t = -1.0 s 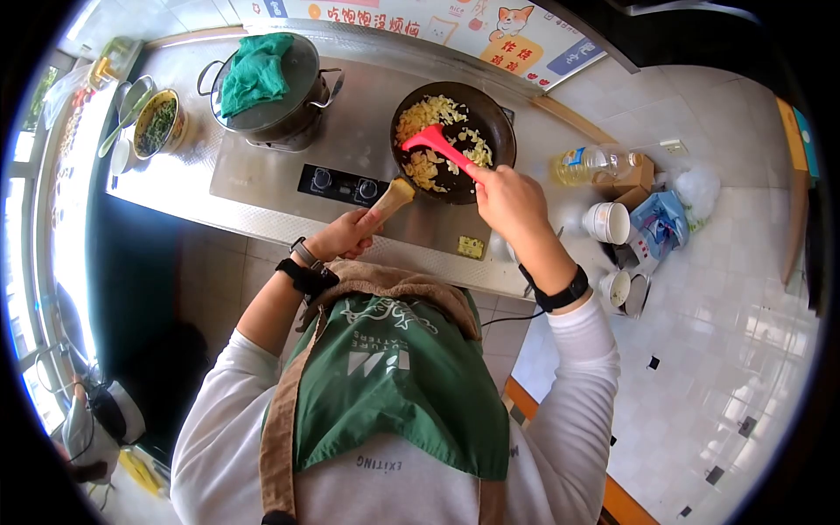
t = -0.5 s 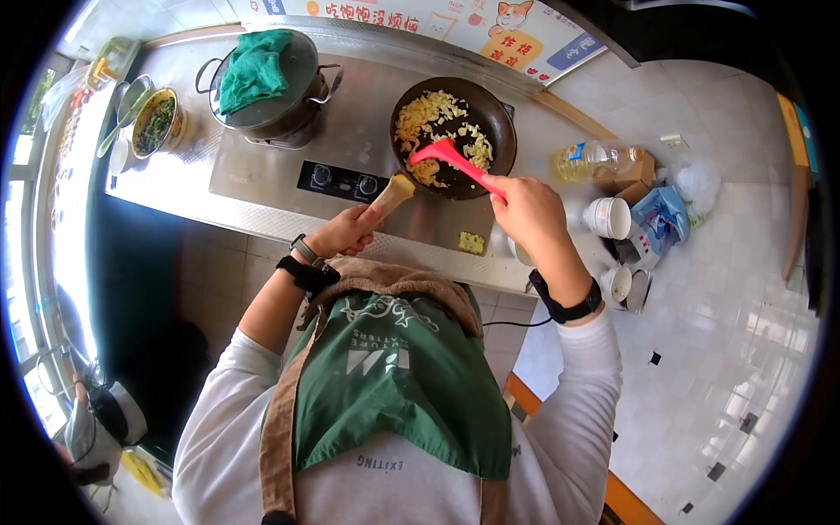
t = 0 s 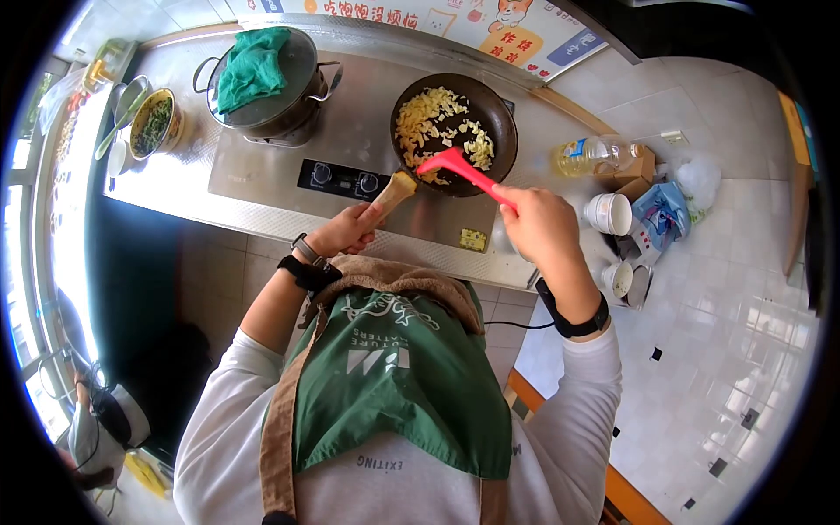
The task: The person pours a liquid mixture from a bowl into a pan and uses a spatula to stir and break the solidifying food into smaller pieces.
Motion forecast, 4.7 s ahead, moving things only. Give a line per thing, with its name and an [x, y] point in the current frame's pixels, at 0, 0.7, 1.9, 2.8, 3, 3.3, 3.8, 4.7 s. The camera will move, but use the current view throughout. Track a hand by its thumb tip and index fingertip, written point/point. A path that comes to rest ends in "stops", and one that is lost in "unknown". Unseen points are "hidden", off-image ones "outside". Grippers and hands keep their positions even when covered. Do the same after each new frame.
red spatula: [472, 175] [478, 175] [518, 164] [484, 125] [471, 128] [467, 125] [469, 129] [512, 142]
scrambled egg pieces: [432, 130] [431, 131] [431, 130] [430, 131] [428, 133] [427, 134] [427, 133] [443, 154]
right hand: [506, 201]/[499, 185] [516, 205]/[506, 188] [549, 194]/[547, 179] [501, 152]/[499, 138] [494, 157]/[489, 141] [489, 153]/[482, 136] [496, 154]/[490, 139] [536, 170]/[532, 155]

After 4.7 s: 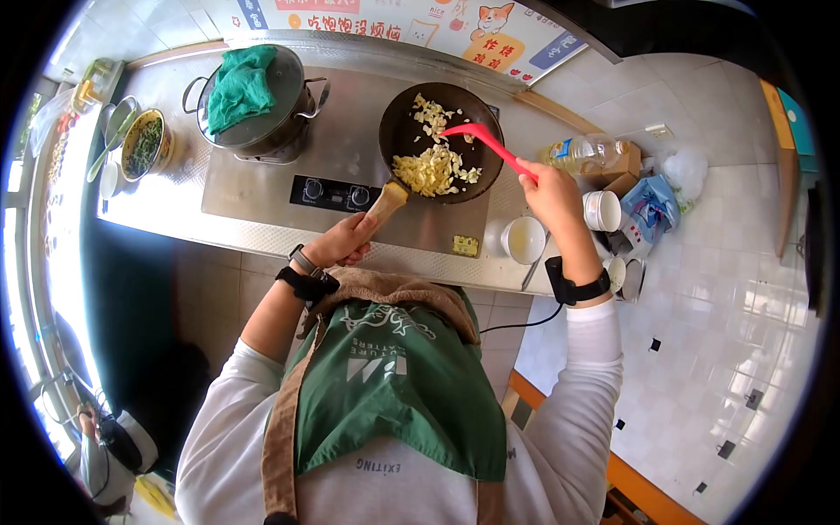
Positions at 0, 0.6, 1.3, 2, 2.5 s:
black frying pan with wooden handle: [441, 143] [441, 142] [439, 146] [368, 259] [174, 305]
red spatula: [499, 148] [486, 132] [476, 164] [407, 291] [166, 312]
scrambled egg pieces: [432, 164] [432, 165] [430, 175] [372, 296] [199, 328]
left hand: [375, 213]/[374, 231] [376, 213]/[375, 230] [375, 218]/[365, 241] [332, 374]/[341, 382] [225, 393]/[242, 402]
right hand: [523, 175]/[519, 160] [499, 163]/[498, 148] [495, 196]/[493, 176] [468, 322]/[450, 304] [219, 319]/[193, 310]

